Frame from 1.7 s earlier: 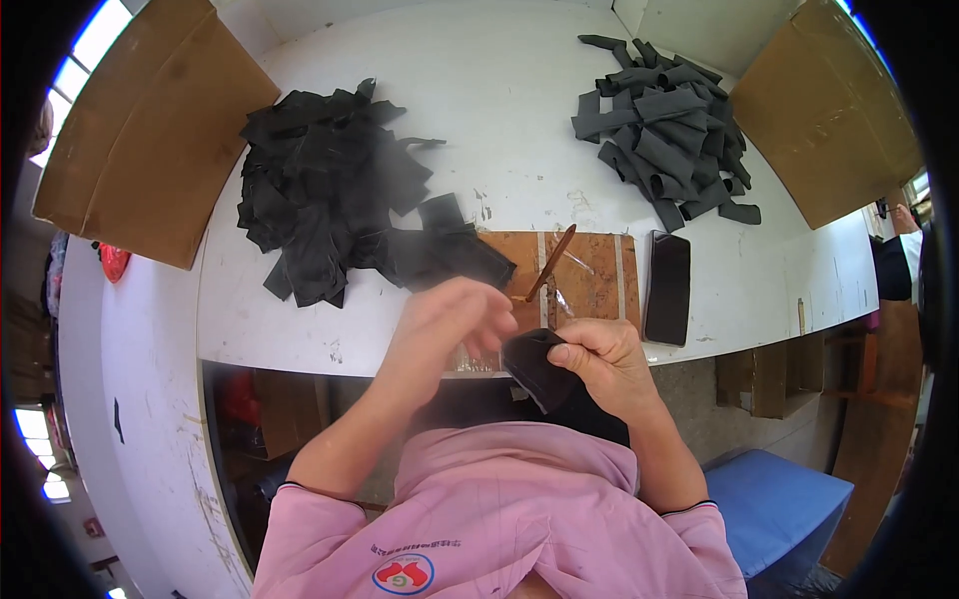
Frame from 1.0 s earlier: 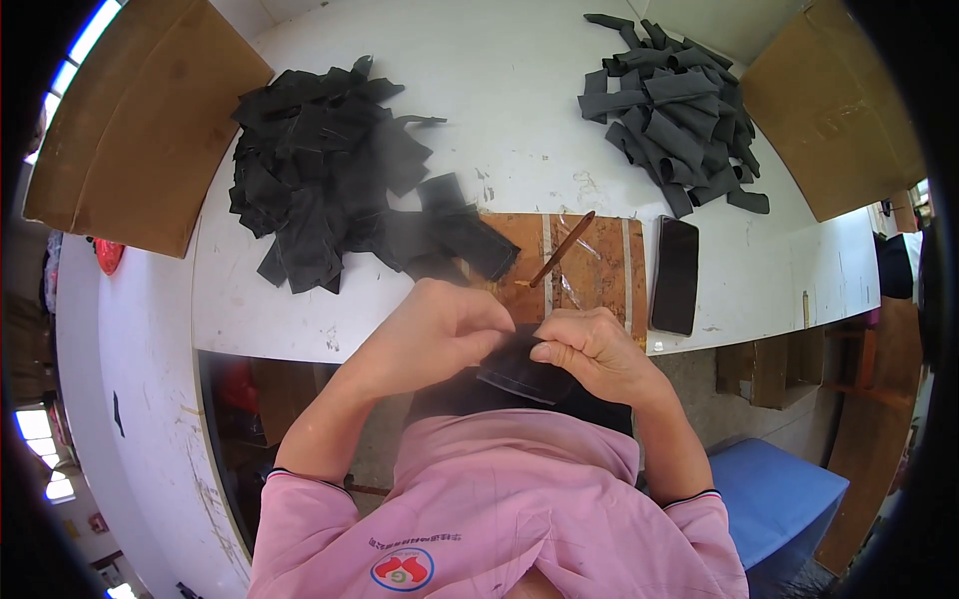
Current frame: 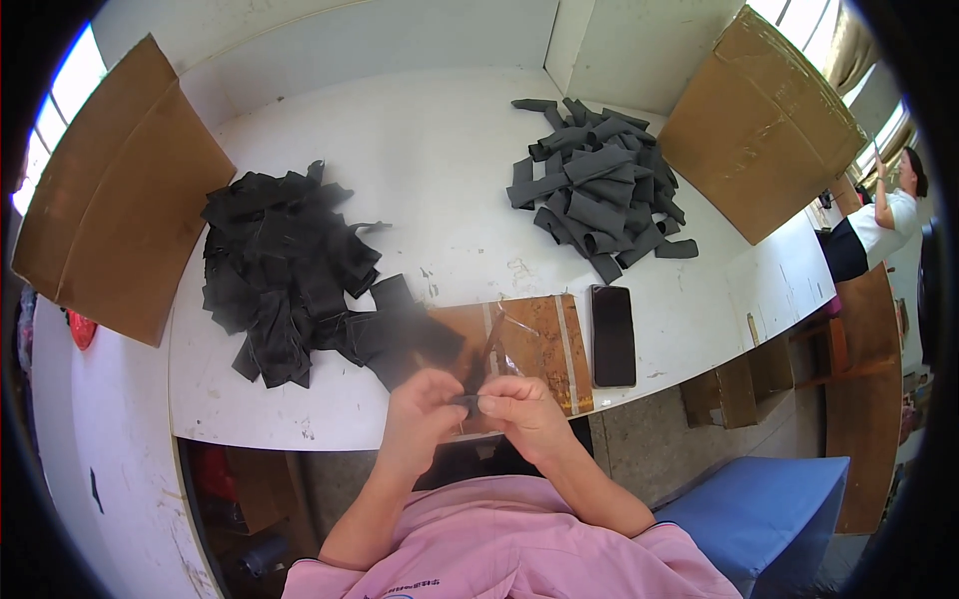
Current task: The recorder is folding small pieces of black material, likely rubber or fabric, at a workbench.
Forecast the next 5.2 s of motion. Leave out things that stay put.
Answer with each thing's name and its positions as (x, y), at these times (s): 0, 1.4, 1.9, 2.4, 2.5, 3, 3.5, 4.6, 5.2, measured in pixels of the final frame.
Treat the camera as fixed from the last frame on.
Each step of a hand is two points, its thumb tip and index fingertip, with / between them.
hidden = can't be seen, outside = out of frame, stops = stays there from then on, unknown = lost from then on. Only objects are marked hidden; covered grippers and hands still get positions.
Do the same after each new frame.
black fabric sleeve: (469, 401) (492, 325) (473, 341) (486, 328) (463, 326) (503, 337) (474, 325) (573, 185) (573, 185)
black fabric sleeve: (433, 340) hidden hidden hidden hidden hidden hidden (445, 333) (483, 390)
left hand: (462, 412)/(457, 393) (448, 314)/(479, 281) (453, 330)/(474, 309) (474, 333)/(476, 319) (457, 326)/(455, 319) (517, 342)/(510, 340) (434, 311)/(449, 305) (448, 382)/(453, 370) (469, 448)/(478, 438)
right hand: (485, 401)/(478, 402) (500, 298)/(508, 324) (486, 317)/(489, 339) (495, 344)/(514, 330) (486, 351)/(513, 336) (490, 363)/(493, 352) (488, 355)/(510, 344) (504, 386)/(501, 404) (478, 398)/(480, 405)

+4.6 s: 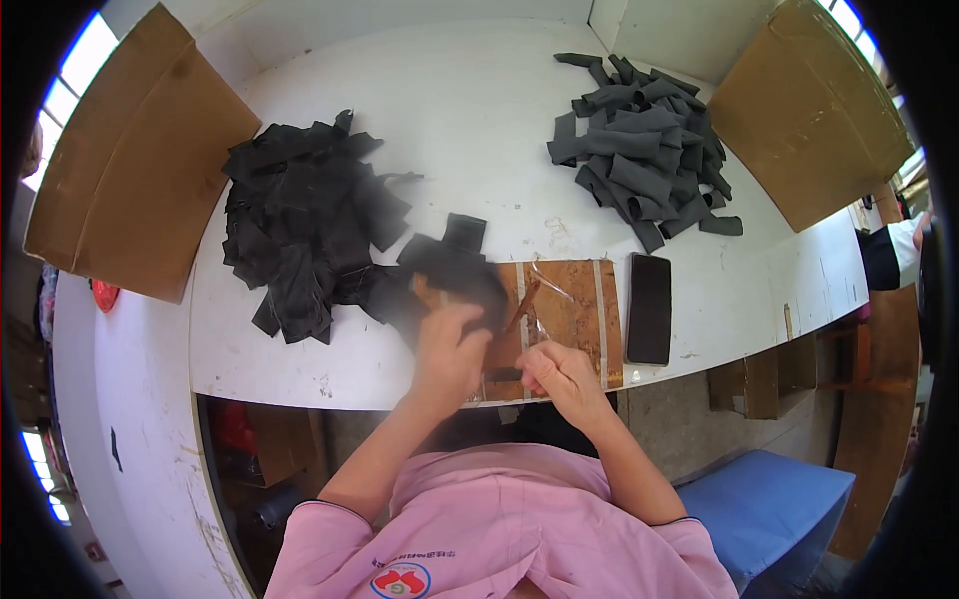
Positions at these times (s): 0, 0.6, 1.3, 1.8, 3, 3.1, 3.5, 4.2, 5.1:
black fabric sleeve: (474, 292) (508, 357) (513, 378) (502, 382) (493, 340) (486, 343) (506, 429) (537, 307) (538, 308)
left hand: (473, 344)/(479, 332) (490, 417)/(500, 407) (491, 382)/(498, 392) (486, 383)/(486, 383) (496, 365)/(490, 347) (476, 356)/(474, 346) (492, 449)/(533, 385) (494, 288)/(536, 253) (523, 311)/(522, 284)
right hand: (532, 354)/(527, 372) (503, 365)/(506, 373) (511, 378)/(524, 373) (529, 385)/(521, 371) (518, 370)/(518, 372) (514, 369)/(513, 376) (523, 383)/(525, 390) (548, 262)/(548, 291) (533, 286)/(529, 290)

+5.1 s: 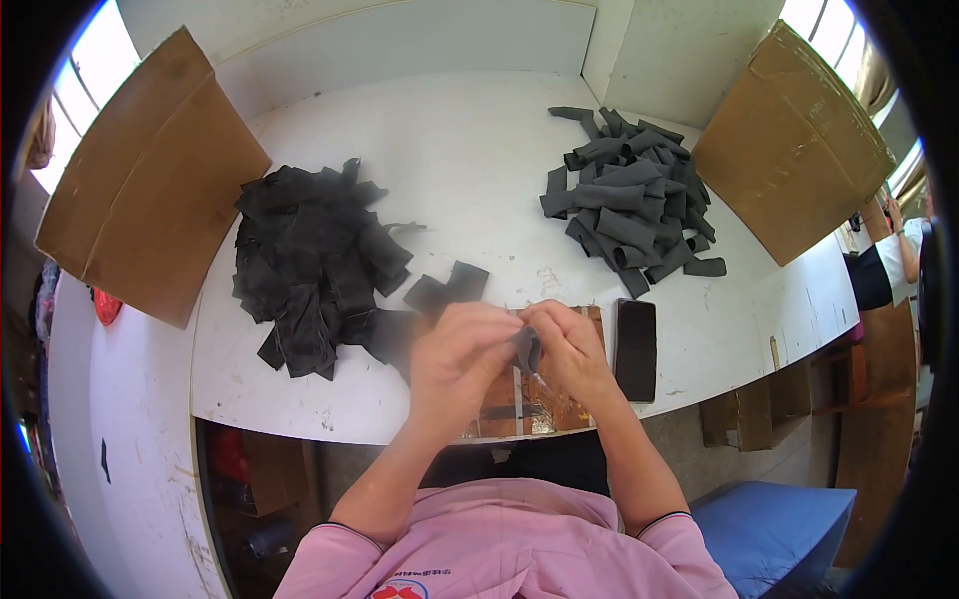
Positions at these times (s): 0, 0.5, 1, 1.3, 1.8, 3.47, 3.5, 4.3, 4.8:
black fabric sleeve: (526, 349) (511, 339) (509, 345) (494, 346) (488, 328) (638, 222) stops
black fabric sleeve: (430, 298) (430, 298) (430, 298) (430, 298) (430, 298) (460, 371) (469, 369) (457, 374) (442, 419)
left hand: (513, 352)/(512, 327) (547, 354)/(541, 329) (513, 339)/(512, 320) (469, 333)/(473, 330) (456, 310)/(457, 308) (441, 416)/(436, 409) (447, 415)/(442, 409) (429, 392)/(429, 381) (431, 447)/(440, 389)
right hand: (522, 330)/(520, 334) (516, 360)/(524, 347) (511, 362)/(527, 351) (502, 367)/(522, 365) (510, 356)/(527, 360) (471, 414)/(487, 410) (455, 424)/(471, 420) (452, 394)/(452, 409) (452, 413)/(457, 427)

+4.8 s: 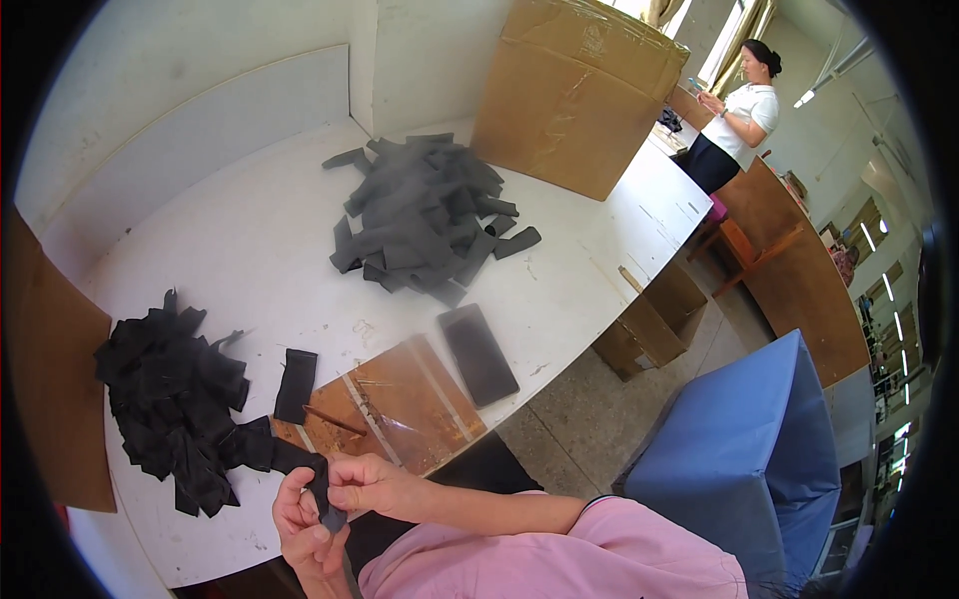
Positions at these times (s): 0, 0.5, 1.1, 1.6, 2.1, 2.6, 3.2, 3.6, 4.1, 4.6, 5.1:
black fabric sleeve: (325, 502) (333, 530) (323, 489) (351, 518) (309, 416) (321, 412) (290, 417) (335, 417) (312, 418) (329, 410) (307, 418)
left hand: (325, 531)/(305, 478) (322, 557)/(317, 499) (314, 492)/(286, 479) (333, 523)/(335, 472) (278, 401)/(285, 371) (297, 406)/(305, 388) (283, 421)/(281, 373) (320, 412)/(301, 380) (314, 425)/(310, 423) (319, 420)/(314, 421) (306, 432)/(303, 427)
right hand: (328, 493)/(343, 503) (336, 523)/(351, 517) (329, 484)/(333, 475) (345, 481)/(348, 489) (323, 390)/(332, 401) (333, 385)/(343, 407) (309, 384)/(328, 402) (336, 384)/(347, 400) (346, 429)/(366, 414) stops

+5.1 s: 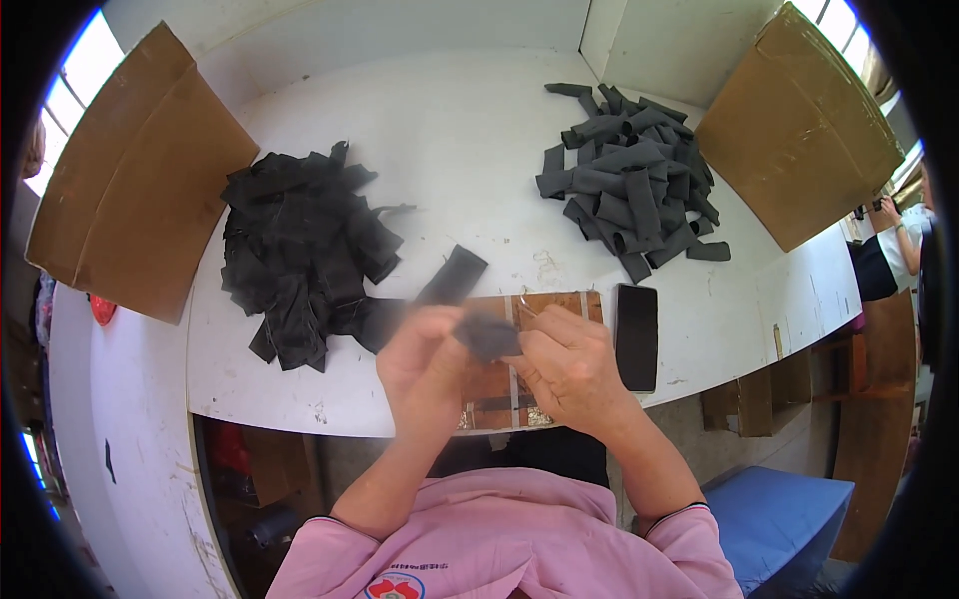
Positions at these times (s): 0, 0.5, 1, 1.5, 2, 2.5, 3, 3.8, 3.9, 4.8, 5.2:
black fabric sleeve: (489, 335) (523, 325) (540, 322) (519, 329) (539, 353) (483, 330) (505, 316) (611, 170) stops
black fabric sleeve: (453, 279) (453, 279) (453, 279) (453, 279) (453, 279) (453, 279) (453, 279) (457, 373) (479, 391) (490, 401) (477, 382)
left hand: (473, 347)/(470, 340) (529, 347)/(530, 321) (530, 338)/(536, 325) (524, 337)/(530, 325) (545, 359)/(544, 350) (422, 317)/(453, 309) (454, 288)/(473, 290) (443, 375)/(446, 376) (444, 397)/(447, 398) (480, 410)/(478, 405) (477, 408)/(474, 402)
right hand: (511, 361)/(530, 358) (525, 353)/(537, 348) (513, 353)/(513, 334) (513, 354)/(514, 346) (516, 364)/(514, 355) (509, 358)/(531, 353) (504, 358)/(526, 362) (458, 403)/(469, 373) (468, 401)/(471, 385) (504, 408)/(511, 405) (486, 438)/(492, 417)

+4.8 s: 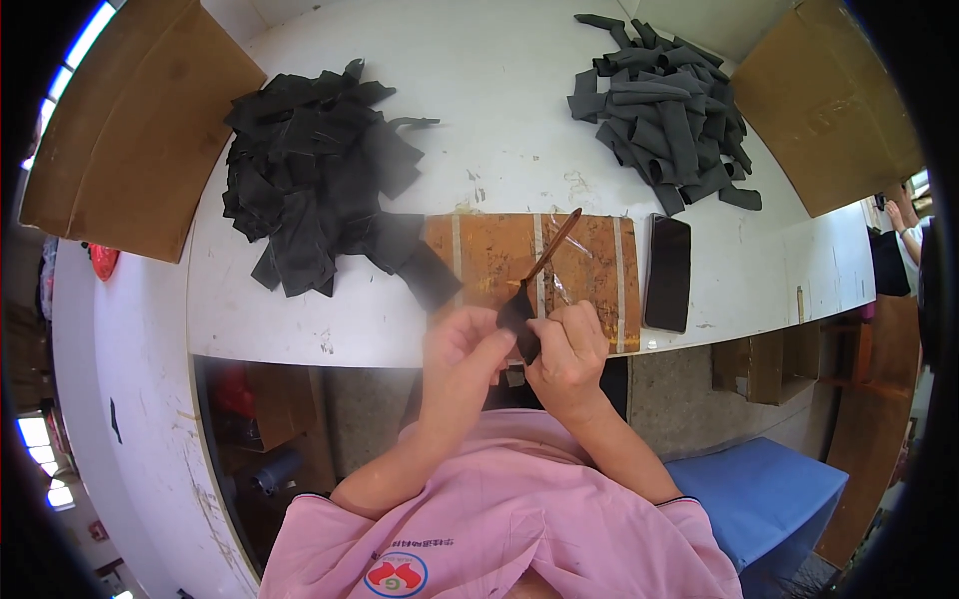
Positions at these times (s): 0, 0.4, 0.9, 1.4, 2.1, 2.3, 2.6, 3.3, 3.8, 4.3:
black fabric sleeve: (518, 322) (505, 300) (515, 316) (523, 358) (570, 239) (547, 241) (558, 242) (572, 256) (578, 259) (527, 244)
left hand: (507, 332)/(505, 326) (503, 330)/(500, 324) (515, 354)/(512, 317) (511, 361)/(519, 318) (517, 204)/(569, 178) (510, 236)/(537, 226) (548, 244)/(547, 209) (584, 276)/(581, 258) (579, 255)/(581, 229) (478, 223)/(490, 214)
right hand: (531, 333)/(541, 329) (512, 365)/(519, 341) (525, 333)/(529, 330) (535, 328)/(533, 336) (593, 186)/(587, 215) (560, 234)/(559, 252) (560, 224)/(558, 239) (547, 284)/(533, 264) (544, 277)/(542, 270) (531, 280)/(555, 274)

